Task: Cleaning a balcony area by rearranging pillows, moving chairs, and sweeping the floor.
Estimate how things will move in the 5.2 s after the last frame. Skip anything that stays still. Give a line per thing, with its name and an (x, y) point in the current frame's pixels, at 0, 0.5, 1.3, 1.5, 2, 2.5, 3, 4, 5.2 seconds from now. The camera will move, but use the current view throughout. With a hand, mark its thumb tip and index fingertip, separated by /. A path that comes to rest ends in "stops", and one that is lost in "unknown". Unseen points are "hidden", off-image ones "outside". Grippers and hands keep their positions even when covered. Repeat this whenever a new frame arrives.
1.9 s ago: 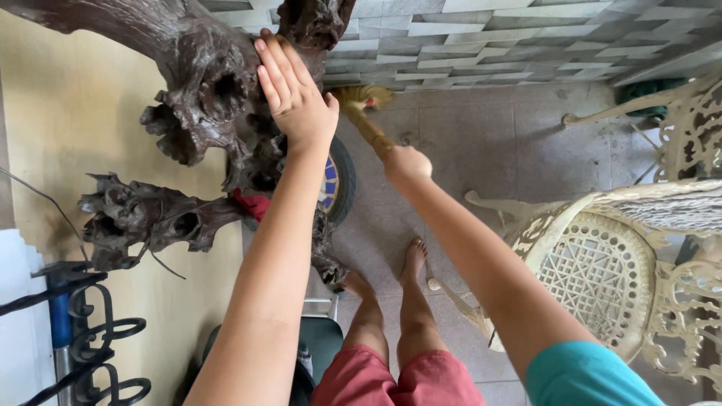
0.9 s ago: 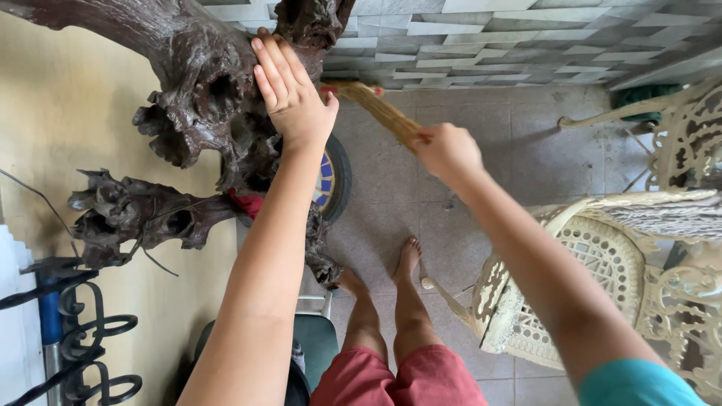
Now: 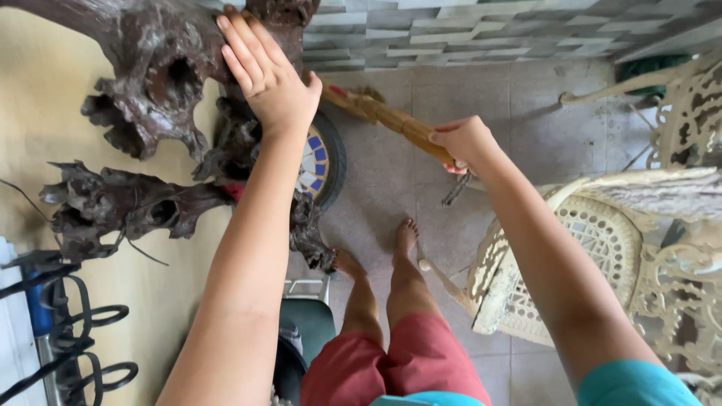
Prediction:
yellow grass broom: (378, 112) (328, 111) (431, 126) (446, 143) (478, 159) (459, 124) (461, 98) (413, 88) (423, 61)
left hand: (313, 66)/(246, 16) (291, 66)/(250, 27) (426, 162)/(413, 131) (487, 207)/(470, 208) (464, 189)/(453, 195) (423, 137)/(421, 147) (381, 80)/(383, 83) (355, 80)/(357, 82) (354, 81)/(355, 81)
right hand: (430, 137)/(432, 134) (369, 152)/(370, 136) (489, 204)/(500, 189) (491, 234)/(515, 224) (467, 192)/(441, 193) (425, 128)/(416, 129) (418, 89)/(420, 100) (355, 110)/(385, 112) (382, 97)/(397, 91)

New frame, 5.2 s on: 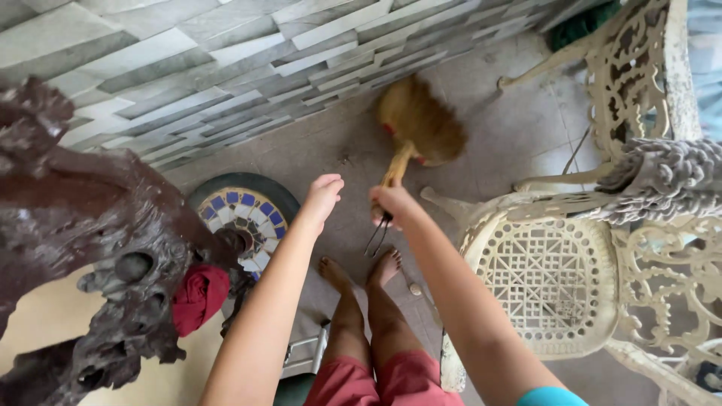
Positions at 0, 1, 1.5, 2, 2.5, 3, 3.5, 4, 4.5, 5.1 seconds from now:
yellow grass broom: (404, 150) (383, 148) (379, 168) (332, 163) (372, 212) (435, 171) (391, 238) (348, 161) (371, 230) (290, 185)
left hand: (342, 181)/(342, 176) (317, 184)/(308, 173) (305, 195)/(291, 175) (267, 238)/(255, 222) (271, 228)/(260, 220) (365, 265)/(364, 253) (359, 280)/(358, 267) (387, 281)/(379, 258) (376, 285)/(369, 262) (353, 295)/(343, 271)
right hand: (371, 192)/(384, 178) (394, 223)/(401, 186) (412, 243)/(414, 206) (374, 218)/(363, 194) (417, 261)/(413, 244) (435, 213)/(436, 203) (420, 275)/(415, 257) (372, 222)/(370, 192) (419, 268)/(411, 249) (320, 227)/(318, 205)

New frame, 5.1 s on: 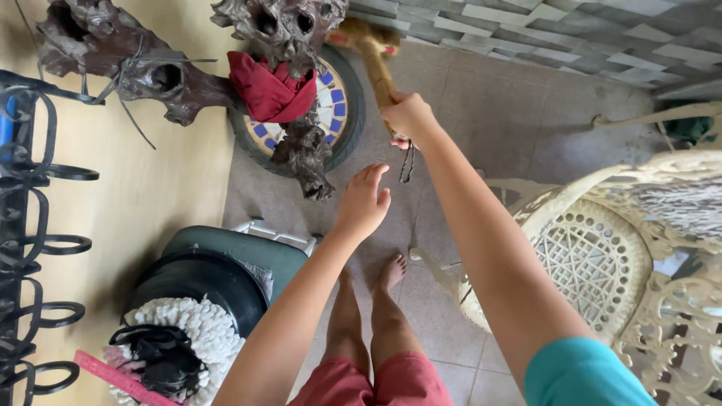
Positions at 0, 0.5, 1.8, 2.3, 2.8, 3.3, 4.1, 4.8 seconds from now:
yellow grass broom: (372, 59) (375, 100) (366, 163) (336, 71) (326, 158) (308, 127) (308, 73) (298, 235)
left hand: (385, 191)/(384, 165) (372, 191)/(370, 167) (396, 185)/(394, 164) (393, 120)/(385, 87) (394, 178)/(380, 144) (357, 121)/(341, 98) (368, 97)/(347, 62) (355, 247)/(329, 216)
right hand: (383, 112)/(386, 95) (409, 165)/(405, 151) (388, 222)/(387, 192) (381, 160)/(395, 126) (394, 200)/(384, 168) (343, 163)/(341, 127) (357, 141)/(354, 106) (339, 295)/(331, 263)

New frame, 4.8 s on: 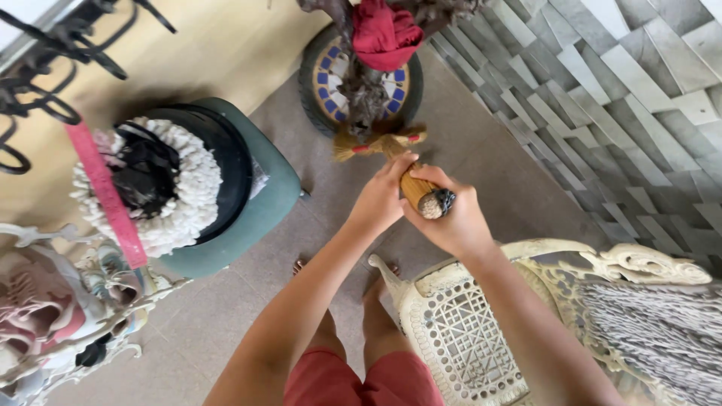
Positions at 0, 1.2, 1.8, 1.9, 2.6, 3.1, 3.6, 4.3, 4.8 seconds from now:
yellow grass broom: (391, 150) (298, 155) (242, 104) (247, 119) (209, 102) (246, 107) (259, 121) (291, 155) (308, 151)
left hand: (412, 192)/(414, 155) (326, 196)/(331, 180) (289, 160)/(287, 135) (289, 163)/(286, 137) (260, 140)/(246, 121) (287, 149)/(290, 131) (289, 162)/(295, 144) (321, 188)/(326, 174) (335, 204)/(341, 180)
right hand: (402, 203)/(413, 175) (292, 209)/(312, 191) (265, 178)/(278, 148) (271, 177)/(284, 152) (250, 171)/(229, 142) (265, 165)/(282, 143) (273, 153)/(291, 147) (304, 191)/(319, 181) (317, 209)/(336, 191)

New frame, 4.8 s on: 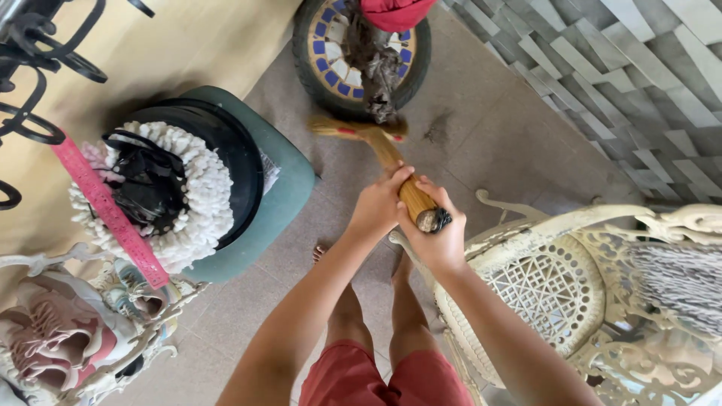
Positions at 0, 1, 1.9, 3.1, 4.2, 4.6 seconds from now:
yellow grass broom: (379, 143) (491, 150) outside (514, 3) (613, 40) (540, 100)
left hand: (407, 196)/(411, 170) (524, 184)/(525, 168) (444, 51)/(460, 27) (517, 46)/(521, 32) (616, 95)/(630, 87) (548, 143)/(548, 138)
right hand: (401, 205)/(420, 185) (533, 198)/(551, 177) (456, 40)/(475, 22) (514, 37)/(534, 26) (619, 93)/(648, 85) (548, 132)/(566, 130)

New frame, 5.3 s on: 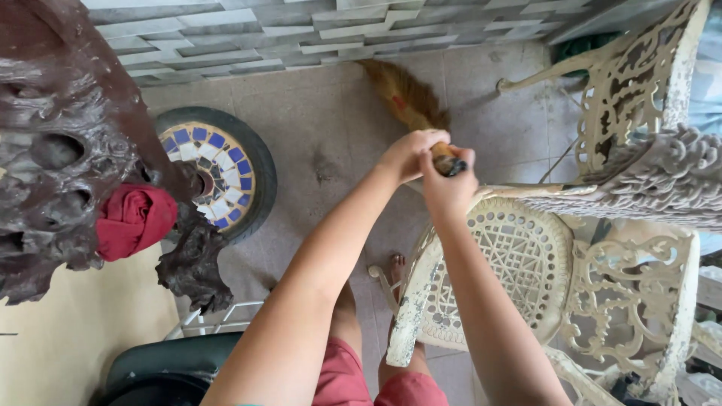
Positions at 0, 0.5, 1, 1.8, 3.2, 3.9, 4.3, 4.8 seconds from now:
yellow grass broom: (420, 122) (333, 176) (296, 228) (274, 237) (259, 342) (275, 367) (271, 346) (224, 318)
left hand: (447, 158)/(444, 157) (361, 202)/(357, 197) (333, 244)/(329, 233) (318, 243)/(311, 235) (323, 352)/(318, 332) (331, 364)/(321, 350) (314, 400)/(294, 376) (286, 405)/(258, 389)
right hand: (424, 154)/(443, 157) (335, 213)/(357, 201) (314, 257)/(330, 238) (295, 266)/(311, 245) (323, 392)/(322, 363) outside/(327, 386) (304, 376)/(316, 374) (277, 355)/(282, 337)

